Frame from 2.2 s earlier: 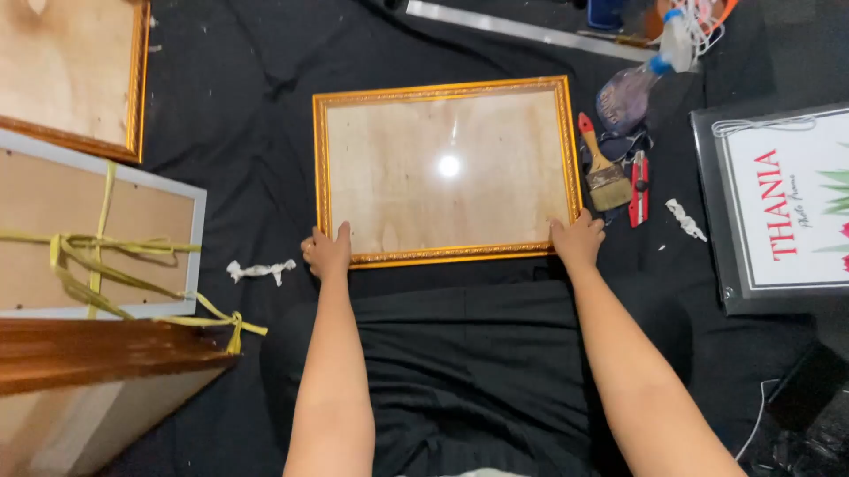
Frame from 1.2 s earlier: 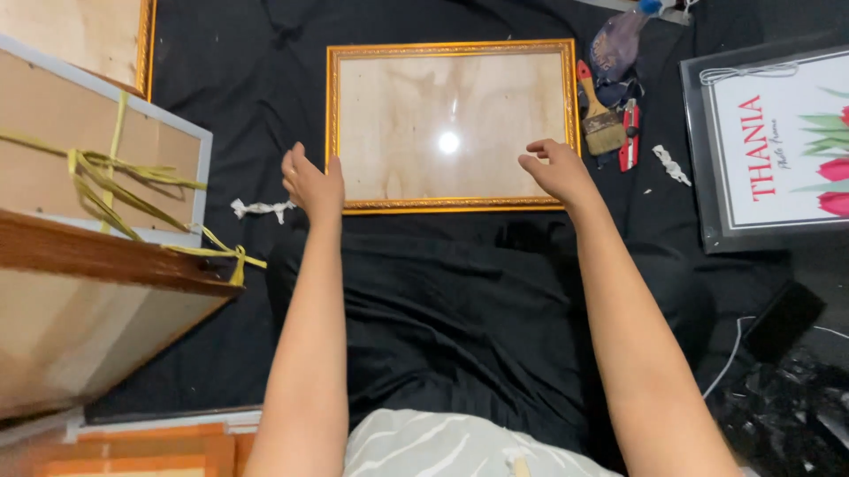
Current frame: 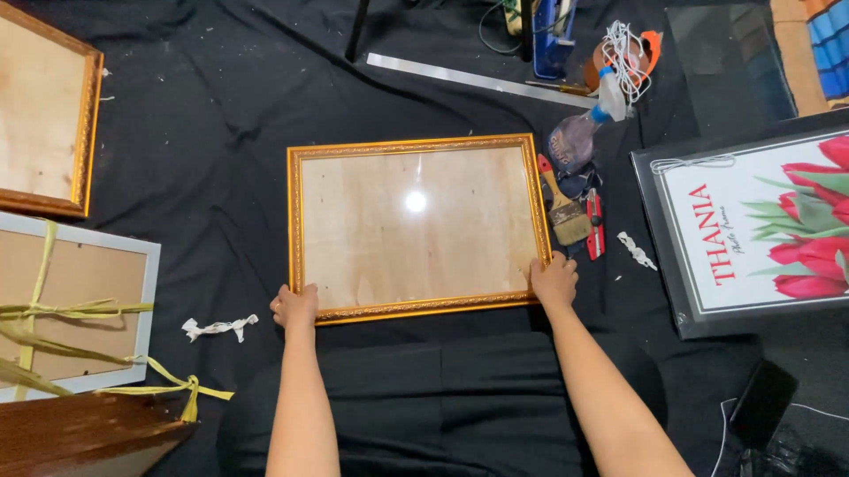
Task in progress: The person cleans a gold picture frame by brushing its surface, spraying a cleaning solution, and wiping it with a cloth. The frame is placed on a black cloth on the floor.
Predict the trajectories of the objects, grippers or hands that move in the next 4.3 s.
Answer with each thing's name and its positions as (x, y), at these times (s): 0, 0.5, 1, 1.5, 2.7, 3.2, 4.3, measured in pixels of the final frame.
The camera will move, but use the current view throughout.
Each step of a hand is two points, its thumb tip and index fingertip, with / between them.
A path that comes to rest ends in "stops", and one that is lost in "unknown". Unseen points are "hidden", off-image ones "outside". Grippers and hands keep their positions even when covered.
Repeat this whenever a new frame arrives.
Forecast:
red-handled paintbrush: (562, 207) (562, 207) (562, 207) (578, 193) (398, 294) (498, 249) (506, 178)
left hand: (314, 286)/(285, 288) (312, 287)/(287, 285) (319, 287)/(296, 288) (318, 288)/(297, 290) (265, 274)/(271, 281) (288, 261)/(294, 267) (314, 245)/(298, 248)
right hand: (535, 261)/(555, 256) (593, 122)/(632, 111) (588, 119)/(615, 108) (571, 203)/(582, 192) (391, 306)/(391, 297) (506, 237)/(515, 246) (506, 179)/(511, 180)

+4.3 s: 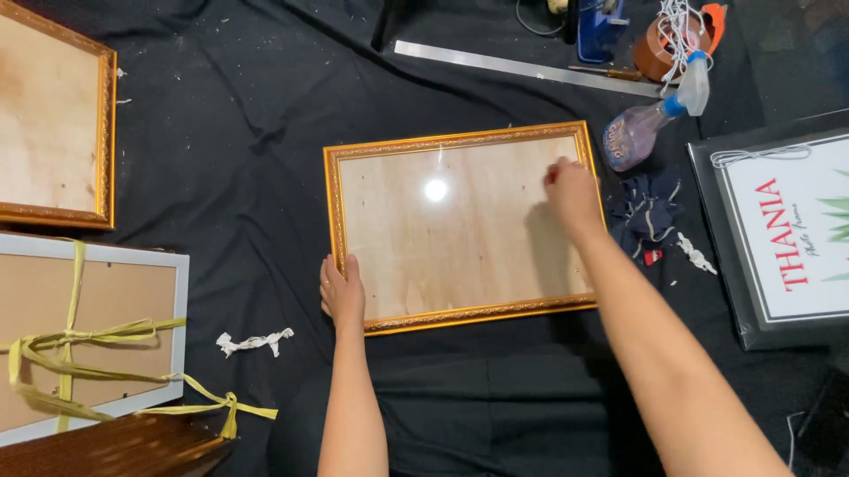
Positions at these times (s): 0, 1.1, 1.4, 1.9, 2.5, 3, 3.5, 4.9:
red-handled paintbrush: (553, 176) (374, 189) (401, 151) (456, 126) (541, 156) (364, 253) (599, 253) (481, 304)
left hand: (350, 254)/(332, 256) (357, 258)/(330, 256) (361, 262)/(329, 258) (362, 259)/(335, 258) (366, 258)/(332, 256) (281, 264)/(292, 263) (302, 267)/(318, 264) (311, 262)/(319, 265)
right hand: (550, 176)/(556, 177) (362, 181)/(374, 192) (407, 140)/(410, 142) (453, 126)/(459, 125) (554, 138)/(566, 141) (359, 248)/(365, 248) (595, 242)/(600, 244) (480, 321)/(475, 305)

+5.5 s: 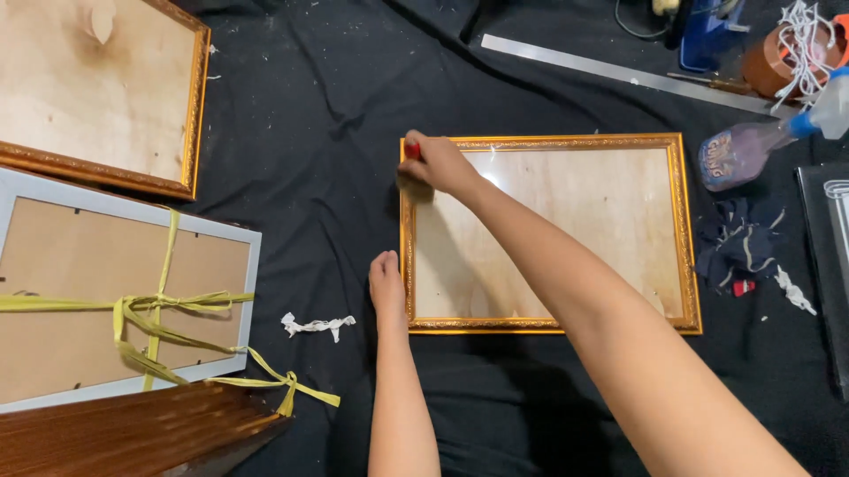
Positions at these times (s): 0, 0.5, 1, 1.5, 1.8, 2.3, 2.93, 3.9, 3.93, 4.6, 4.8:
red-handled paintbrush: (414, 167) (456, 301) (490, 132) (550, 313) (558, 181) (600, 286) (614, 151) (673, 175) (679, 189) (681, 170) (678, 124)
left hand: (393, 251)/(386, 252) (400, 247)/(391, 251) (426, 255)/(399, 253) (425, 256)/(397, 253) (431, 255)/(398, 251) (426, 257)/(396, 254) (431, 256)/(397, 252) stops
right hand: (399, 167)/(411, 151) (457, 312)/(451, 297) (487, 139)/(496, 132) (547, 312)/(545, 307) (553, 178)/(560, 168) (611, 295)/(596, 280) (615, 170)/(621, 160) (672, 191)/(679, 179) (677, 210)/(683, 196) (678, 168)/(688, 159) (665, 120)/(686, 117)

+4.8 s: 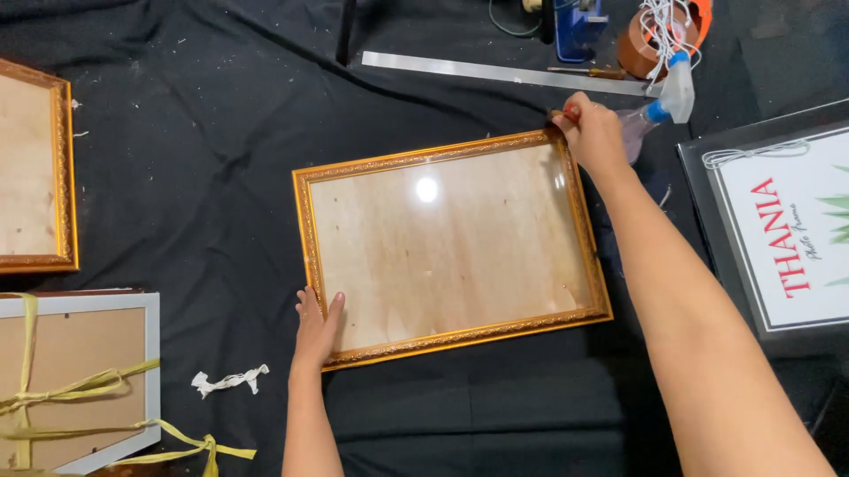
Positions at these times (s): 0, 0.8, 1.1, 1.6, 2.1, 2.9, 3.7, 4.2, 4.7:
red-handled paintbrush: (564, 119) (275, 156) (286, 226) (328, 355) (558, 317) (597, 139) (609, 189) (379, 165) (401, 190)
left hand: (341, 290)/(308, 290) (321, 285)/(308, 288) (253, 294)/(278, 289) (214, 328)/(250, 308) (280, 293)/(299, 296) (331, 291)/(298, 293) stops
right hand: (552, 116)/(570, 111) (262, 163)/(281, 156) (279, 236)/(281, 223) (320, 354)/(329, 347) (569, 308)/(570, 301) (596, 135)/(600, 127) (612, 189)/(616, 179) (366, 178)/(368, 165) (410, 176)/(414, 177)

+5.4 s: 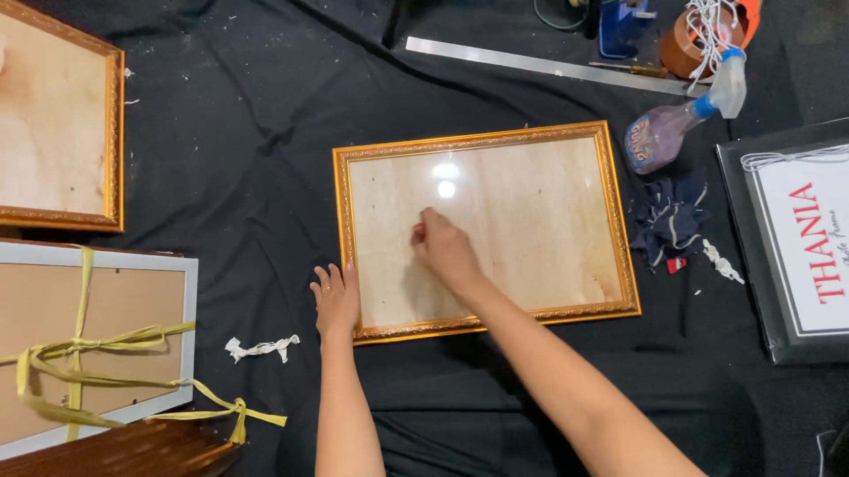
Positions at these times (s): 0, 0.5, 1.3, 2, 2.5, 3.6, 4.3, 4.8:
red-handled paintbrush: (421, 233) (489, 248) (364, 332) (663, 307) (660, 236) (653, 242) (690, 287) (690, 287)
spray bottle with blue nozzle: (674, 125) (674, 125) (674, 125) (674, 125) (674, 125) (674, 125) (674, 125) (684, 217)
left hand: (349, 261)/(332, 268) (333, 264)/(328, 266) (289, 277)/(299, 266) (334, 279)/(337, 292) (347, 278)/(329, 284) (371, 272)/(328, 274) stops
right hand: (419, 235)/(425, 230) (499, 235)/(504, 235) (361, 319)/(368, 318) (664, 299)/(668, 293) (656, 231)/(658, 227) (653, 253)/(650, 241) (663, 162)/(710, 134) (720, 173)/(723, 162)

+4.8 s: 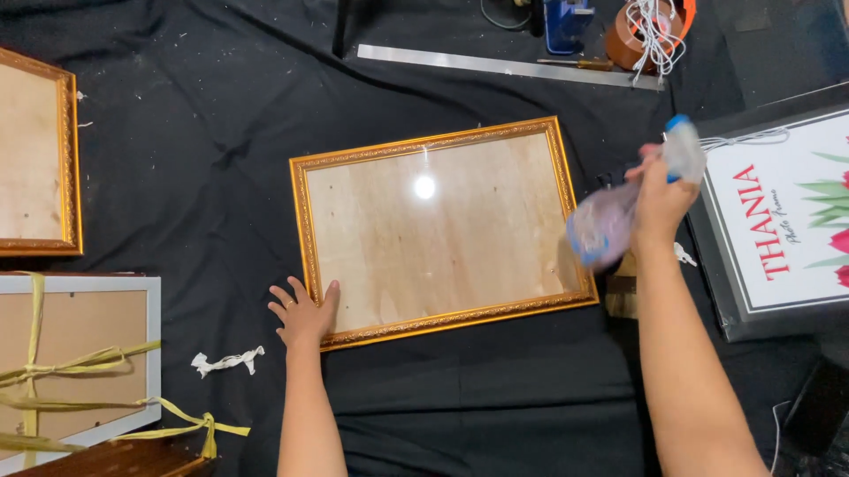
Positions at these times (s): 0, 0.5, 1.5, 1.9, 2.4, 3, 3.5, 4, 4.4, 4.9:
spray bottle with blue nozzle: (629, 205) (519, 315) (629, 126) (637, 132) stops
dark blue patterned rag: (620, 208) (620, 208) (620, 208) (617, 211) (722, 202) (606, 239) (480, 294) (473, 282) (466, 286) (455, 307)
left hand: (334, 280)/(289, 279) (330, 280)/(296, 282) (339, 282)/(292, 279) (343, 283)/(293, 277) (339, 285)/(292, 279) (537, 275)/(554, 279) (462, 288)/(494, 288) (401, 298)/(378, 308) (401, 322)/(400, 317) (494, 318)/(490, 305)
right hand: (657, 161)/(660, 150) (478, 258)/(496, 247) (633, 90)/(667, 73) (602, 188)/(651, 189) (775, 219)/(786, 214) (588, 280)/(595, 261) (501, 287)/(491, 296) (555, 276)/(577, 266) (547, 306)/(546, 298) (494, 283)/(490, 271)

